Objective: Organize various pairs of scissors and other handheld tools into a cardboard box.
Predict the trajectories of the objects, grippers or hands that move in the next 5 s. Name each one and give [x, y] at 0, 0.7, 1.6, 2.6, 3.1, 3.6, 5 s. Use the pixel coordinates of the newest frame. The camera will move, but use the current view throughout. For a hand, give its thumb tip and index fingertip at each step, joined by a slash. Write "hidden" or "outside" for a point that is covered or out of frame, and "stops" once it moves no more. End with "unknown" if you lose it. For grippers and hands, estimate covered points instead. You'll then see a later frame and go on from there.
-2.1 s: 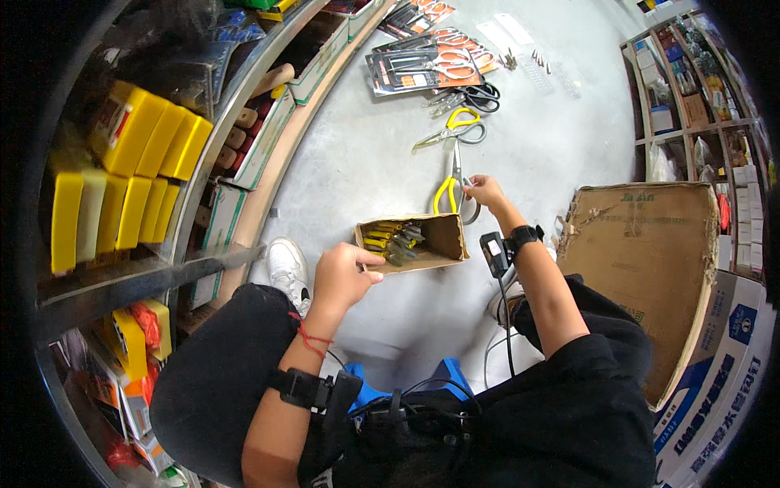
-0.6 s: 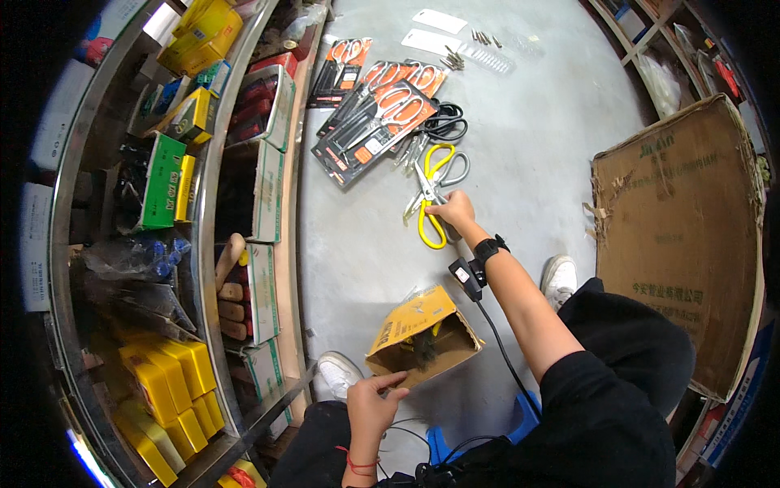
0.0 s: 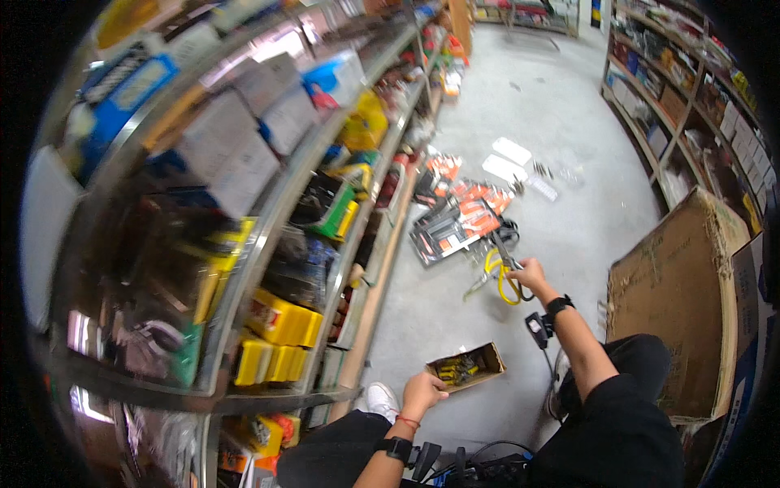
small yellow cardboard box: [466, 368] hidden [470, 401] stops
yellow and gray handled scissors: [508, 268] [498, 397] [486, 418] [492, 402] [490, 391] [475, 387] [453, 360]
clear plastic blade sleeve: hidden [450, 333] [384, 341] [447, 341] [448, 339] [475, 345] [459, 331]
left hand: [448, 390]/[444, 379] [442, 364]/[467, 345] [343, 352]/[385, 349] [451, 374]/[475, 348] [461, 369]/[463, 370] [460, 372]/[469, 367] [445, 359]/[443, 346]
right hand: [510, 272]/[518, 267] [499, 417]/[495, 403] [493, 414]/[493, 414] [500, 395]/[504, 382] [509, 385]/[507, 374] [485, 380]/[486, 358] [469, 351]/[467, 343]

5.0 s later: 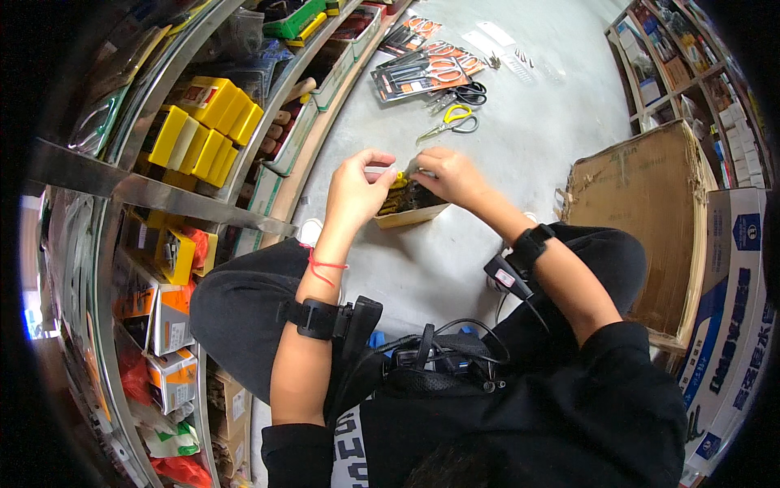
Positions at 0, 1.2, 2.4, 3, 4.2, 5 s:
yellow and gray handled scissors: [401, 178] [405, 196] [420, 201] [411, 199] [400, 193] hidden
left hand: [393, 169]/[391, 157] [379, 216]/[375, 225] [383, 226]/[373, 229] [401, 232]/[389, 220] [392, 221]/[379, 222] [379, 221]/[370, 226]
right hand: [419, 174]/[418, 164] [432, 199]/[431, 191] [455, 208]/[456, 206] [441, 202]/[439, 200] [430, 182]/[431, 181] [448, 137]/[456, 137]

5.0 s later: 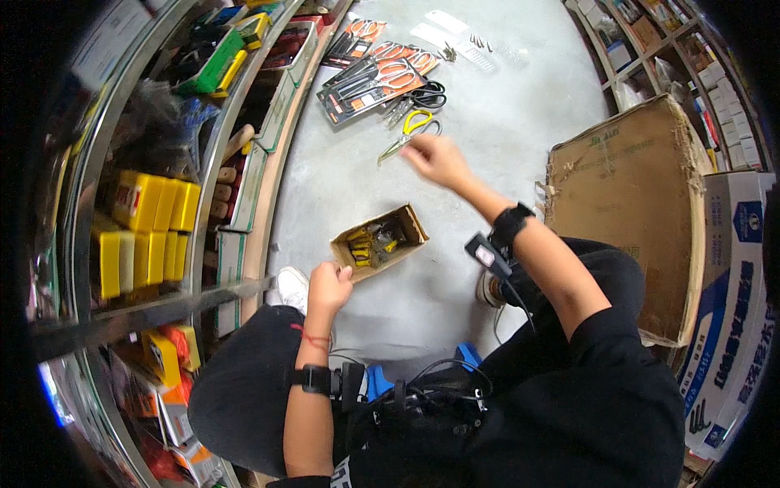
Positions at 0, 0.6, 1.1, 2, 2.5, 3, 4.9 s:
yellow and gray handled scissors: [414, 131] [418, 134] [427, 132] [411, 217] [414, 216] [404, 224] [372, 237]
left hand: [349, 268]/[341, 274] [348, 282]/[338, 293] [354, 268]/[345, 278] [353, 251]/[345, 250] stops
right hand: [404, 163]/[413, 160] [398, 154]/[394, 150] [432, 118]/[429, 111] [439, 196]/[442, 192] [434, 194]/[438, 189] [436, 206]/[431, 205] [397, 235]/[391, 213]

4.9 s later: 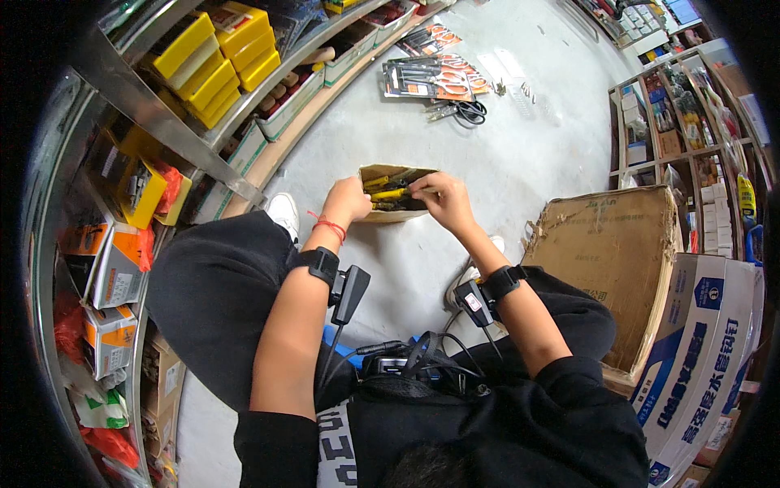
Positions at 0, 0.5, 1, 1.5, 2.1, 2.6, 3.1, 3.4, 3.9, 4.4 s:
small yellow cardboard box: [397, 194] [397, 194] [412, 222] [502, 199] [613, 194] [544, 181] [475, 224] [466, 227] [456, 223] [441, 246]
yellow and gray handled scissors: [400, 193] [400, 197] [417, 216] [505, 203] [643, 172] [553, 147] [478, 240] [472, 240] [469, 234] [483, 282]
left hand: [372, 200]/[360, 201] [359, 202]/[357, 196] [382, 188]/[376, 190] [480, 138]/[455, 151] [641, 97]/[607, 113] [479, 186]/[466, 144] [454, 262]/[438, 177] [460, 268]/[446, 181] [469, 256]/[446, 191] [451, 289]/[478, 236]
right hand: [423, 200]/[429, 178] [422, 202]/[431, 217] [452, 208]/[455, 224] [525, 247]/[521, 222] [602, 238]/[625, 189] [563, 247]/[595, 182] [480, 279]/[502, 205] [464, 274]/[480, 215] [459, 264]/[458, 232] [515, 206]/[457, 243]

